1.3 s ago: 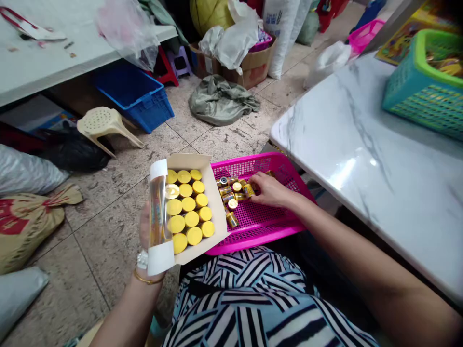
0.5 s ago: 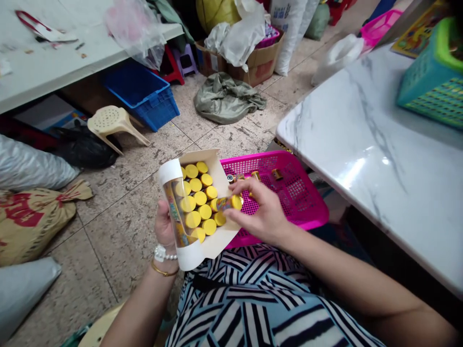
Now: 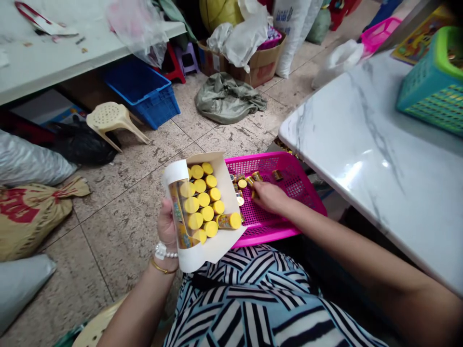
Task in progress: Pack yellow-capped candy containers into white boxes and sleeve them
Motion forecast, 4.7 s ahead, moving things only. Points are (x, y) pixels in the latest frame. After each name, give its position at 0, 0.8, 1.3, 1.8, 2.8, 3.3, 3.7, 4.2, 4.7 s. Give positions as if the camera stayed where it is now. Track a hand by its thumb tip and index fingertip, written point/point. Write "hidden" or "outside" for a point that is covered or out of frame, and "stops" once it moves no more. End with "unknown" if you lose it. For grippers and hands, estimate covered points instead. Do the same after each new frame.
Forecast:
white cardboard box with window lid: (201, 210) (201, 208) (199, 207) (202, 210) (208, 217) stops
yellow-capped candy container: hidden (234, 188) (222, 203) (225, 205) (230, 209) (229, 207) stops
yellow-capped candy container: hidden hidden hidden (243, 199) (227, 196) (224, 195) stops
yellow-capped candy container: hidden hidden hidden hidden hidden (224, 175) (220, 180) (221, 181) (216, 182)
right hand: (254, 197)/(253, 192) (230, 197)/(235, 190) (234, 202)/(232, 200) (248, 209)/(241, 198) (245, 190)/(243, 180) (226, 181)/(229, 173) (231, 182)/(231, 183) (241, 193)/(237, 190) (217, 176)/(221, 164)

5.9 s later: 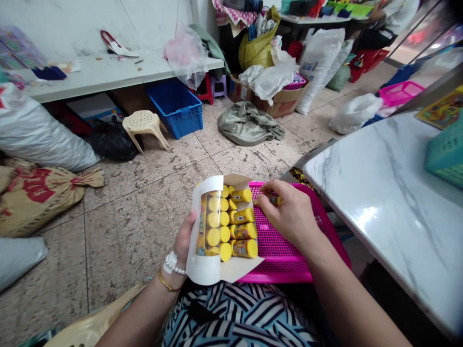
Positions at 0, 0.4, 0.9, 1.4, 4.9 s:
white cardboard box with window lid: (223, 229) (224, 231) (224, 226) (225, 221) (243, 232)
yellow-capped candy container: (245, 249) (245, 250) (246, 246) (248, 248) (267, 256)
yellow-capped candy container: (244, 231) (245, 233) (245, 229) (247, 231) (264, 238)
yellow-capped candy container: (242, 216) (242, 218) (241, 215) (243, 217) (264, 222)
yellow-capped candy container: (271, 200) (259, 208) (244, 201) (241, 205) (264, 207)
yellow-capped candy container: (241, 195) (242, 197) (238, 191) (240, 193) (265, 191)
left hand: (198, 213)/(219, 210) (199, 212)/(223, 211) (200, 211)/(222, 207) (201, 206)/(224, 204) (218, 207)/(247, 202)
right hand: (263, 196)/(263, 194) (260, 212)/(251, 206) (246, 204)/(246, 197) (241, 195)/(236, 189) (285, 226)/(281, 218)

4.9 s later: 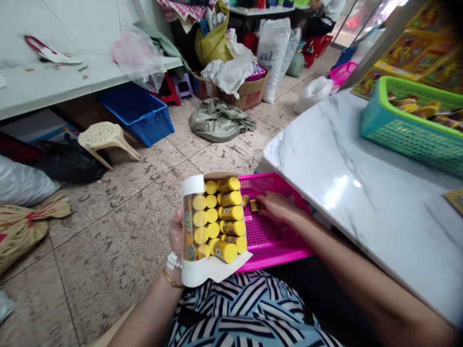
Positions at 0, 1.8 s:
left hand: (183, 209)/(214, 198) (182, 205)/(206, 192)
right hand: (260, 211)/(256, 205) (238, 224)/(232, 218)

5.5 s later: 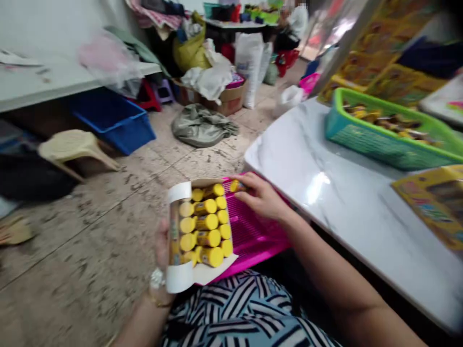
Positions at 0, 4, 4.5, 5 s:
yellow-capped candy container: hidden (197, 208) (167, 267) (172, 250)
right hand: (236, 193)/(226, 179) (198, 214)/(198, 202) (174, 270)/(164, 267) (182, 272)/(162, 265)

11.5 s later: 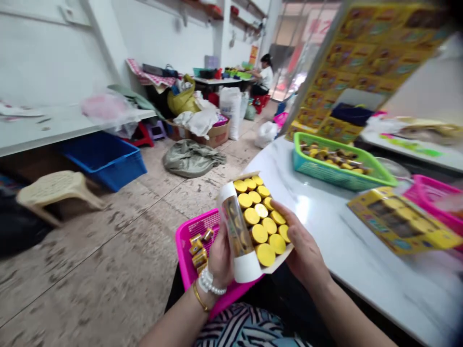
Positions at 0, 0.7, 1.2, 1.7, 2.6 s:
white cardboard box with window lid: (255, 226) (294, 220) (300, 214) (306, 214) (308, 211)
left hand: (225, 218)/(246, 209) (259, 276)/(227, 287) (268, 181)/(272, 177) unknown
right hand: (287, 226)/(273, 205) (350, 187)/(322, 188) (349, 212)/(331, 199) (331, 199)/(320, 188) (334, 195)/(321, 187)

